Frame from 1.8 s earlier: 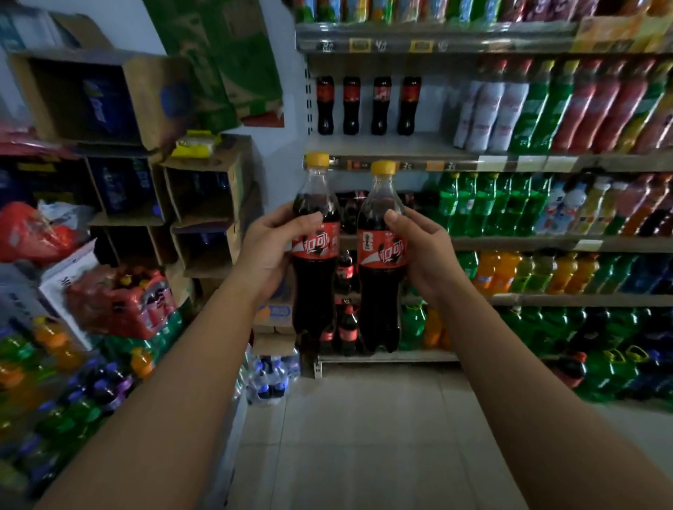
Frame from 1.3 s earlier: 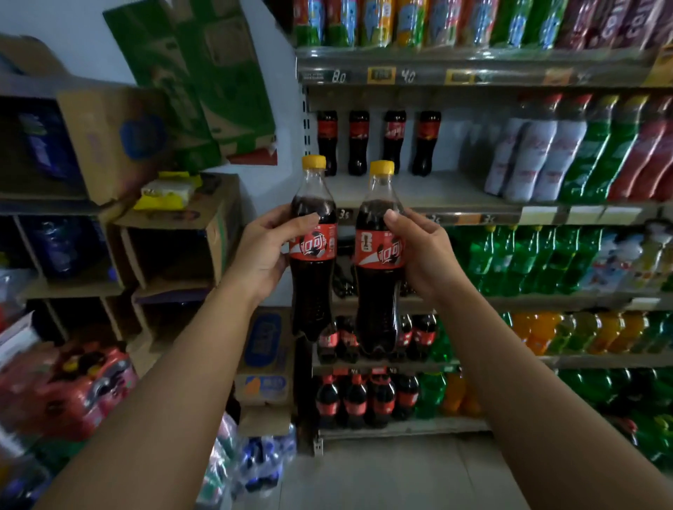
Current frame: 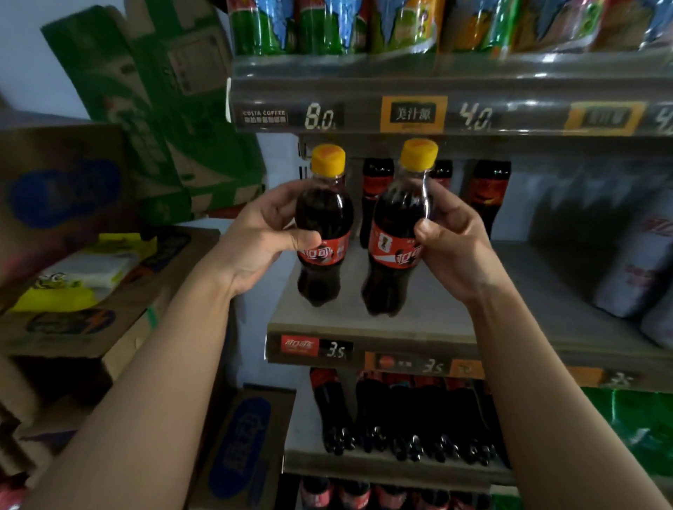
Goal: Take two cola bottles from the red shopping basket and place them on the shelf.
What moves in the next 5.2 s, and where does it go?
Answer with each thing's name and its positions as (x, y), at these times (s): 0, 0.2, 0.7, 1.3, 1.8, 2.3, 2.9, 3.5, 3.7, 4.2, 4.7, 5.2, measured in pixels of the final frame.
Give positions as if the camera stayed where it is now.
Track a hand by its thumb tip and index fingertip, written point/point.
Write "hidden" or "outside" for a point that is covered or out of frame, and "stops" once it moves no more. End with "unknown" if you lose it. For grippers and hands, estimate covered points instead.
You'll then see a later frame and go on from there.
cola bottle with white-lettered red label: (323, 231) (321, 225) (315, 223) (319, 212) (323, 205) (324, 205) (326, 204) (325, 205) (325, 205) (325, 204) (326, 213) (326, 213)
cola bottle with white-lettered red label: (397, 233) (386, 232) (380, 229) (377, 214) (372, 204) (374, 205) (380, 205) (379, 206) (379, 206) (379, 206) (382, 211) (382, 211)
left hand: (320, 244)/(324, 191) (319, 228)/(322, 185) (317, 234)/(312, 193) (326, 252)/(317, 222) (327, 240)/(320, 215) (329, 238)/(320, 216) (330, 238)/(321, 216) (328, 237)/(321, 218) (325, 239)/(320, 223) (324, 242)/(315, 225) (298, 230)/(300, 226) (244, 453)/(257, 469)
right hand: (407, 220)/(396, 187) (395, 211)/(387, 188) (378, 224)/(381, 205) (362, 253)/(377, 228) (356, 236)/(377, 216) (358, 238)/(376, 217) (365, 239)/(384, 218) (363, 238)/(384, 217) (364, 237)/(382, 218) (364, 238)/(390, 217) (400, 231)/(396, 233) (408, 491)/(385, 505)

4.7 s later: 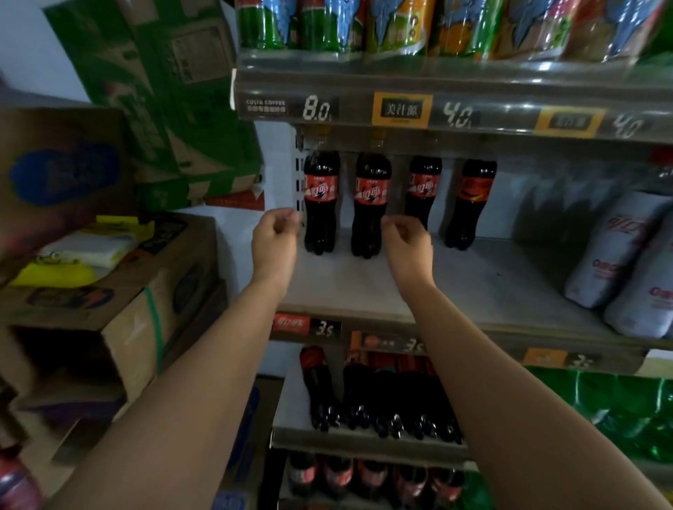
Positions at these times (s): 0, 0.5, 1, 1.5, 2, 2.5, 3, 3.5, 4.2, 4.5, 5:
left hand: (294, 214)/(296, 211) (242, 387)/(253, 399) unknown
right hand: (389, 218)/(385, 220) (379, 420)/(359, 434) unknown

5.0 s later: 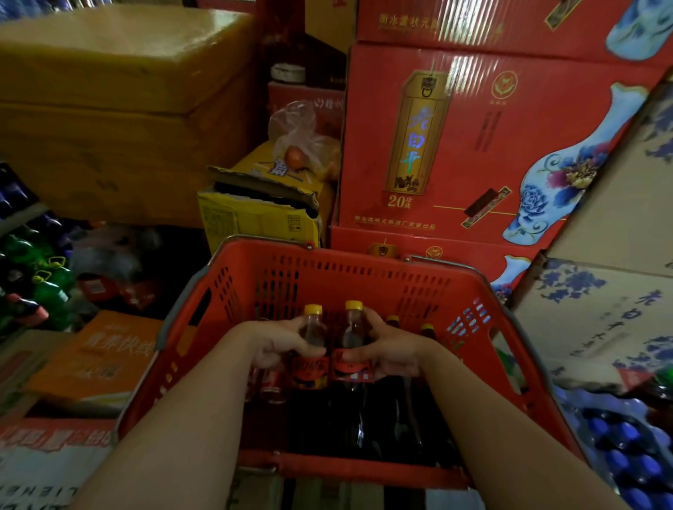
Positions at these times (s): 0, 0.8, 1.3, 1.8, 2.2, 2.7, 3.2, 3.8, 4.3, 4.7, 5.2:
cola bottle with multicolour-patterned label: (310, 373) (284, 268) hidden hidden hidden hidden hidden hidden hidden hidden hidden
cola bottle with black-lettered red label: (353, 373) (370, 257) outside hidden hidden hidden hidden hidden hidden hidden hidden
left hand: (329, 351)/(323, 324) (270, 203)/(257, 197) unknown
right hand: (345, 364)/(347, 309) (348, 214)/(333, 201) outside unknown

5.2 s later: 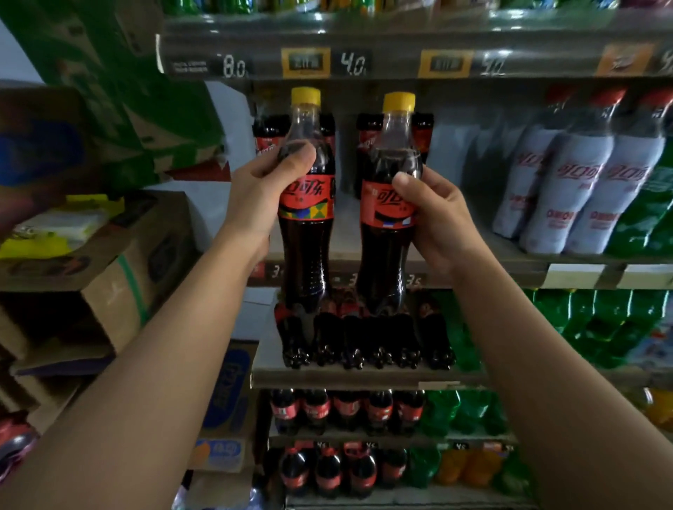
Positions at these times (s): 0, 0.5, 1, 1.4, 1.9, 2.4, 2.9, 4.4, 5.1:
cola bottle with multicolour-patterned label: (306, 202) (324, 163) (353, 165) (360, 167) (370, 160) stops
cola bottle with black-lettered red label: (389, 206) (395, 166) (416, 174) (417, 174) (421, 167) (419, 162) stops
left hand: (310, 156)/(314, 152) (338, 158)/(336, 123) (364, 141)/(362, 123) (369, 198)/(358, 162) (376, 195)/(364, 171) (375, 191)/(362, 170) (376, 189)/(362, 170) (370, 188)/(349, 179) (311, 235)/(314, 245)
right hand: (394, 183)/(384, 170) (391, 155)/(390, 131) (414, 158)/(418, 140) (405, 200)/(412, 176) (411, 197)/(417, 177) (409, 186)/(419, 168) (407, 186)/(420, 169) (419, 171)/(441, 162) (416, 237)/(405, 250)

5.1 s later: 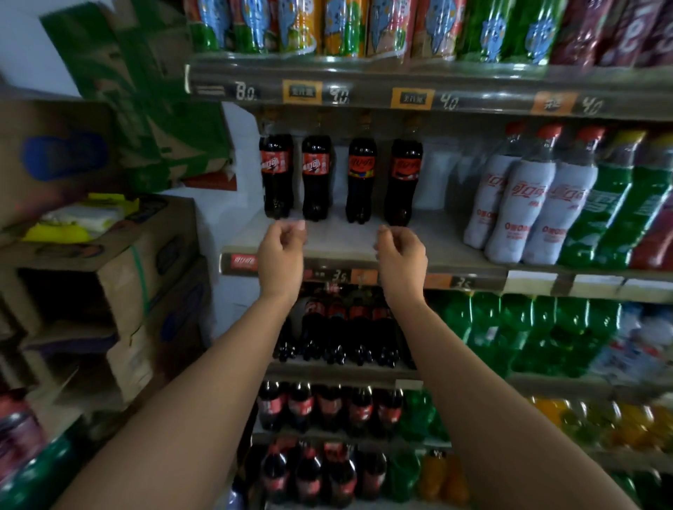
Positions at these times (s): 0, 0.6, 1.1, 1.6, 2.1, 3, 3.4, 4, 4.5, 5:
left hand: (300, 221)/(303, 231) outside unknown
right hand: (385, 228)/(377, 239) outside unknown

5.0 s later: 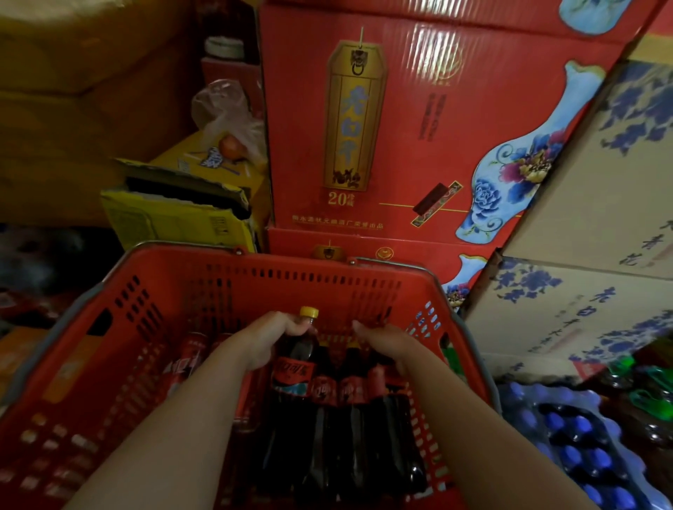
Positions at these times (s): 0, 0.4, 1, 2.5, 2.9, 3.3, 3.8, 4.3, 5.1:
cola bottle with blue-patterned label: (290, 394) (293, 396) (300, 371) hidden hidden hidden hidden hidden hidden
cola bottle with orange-patterned label: (392, 412) (388, 410) (390, 358) hidden hidden hidden hidden hidden hidden
left hand: (309, 327)/(315, 331) (312, 330)/(319, 330) (310, 288)/(318, 295) unknown
right hand: (350, 321)/(362, 325) (354, 328)/(357, 333) (369, 277)/(364, 284) unknown

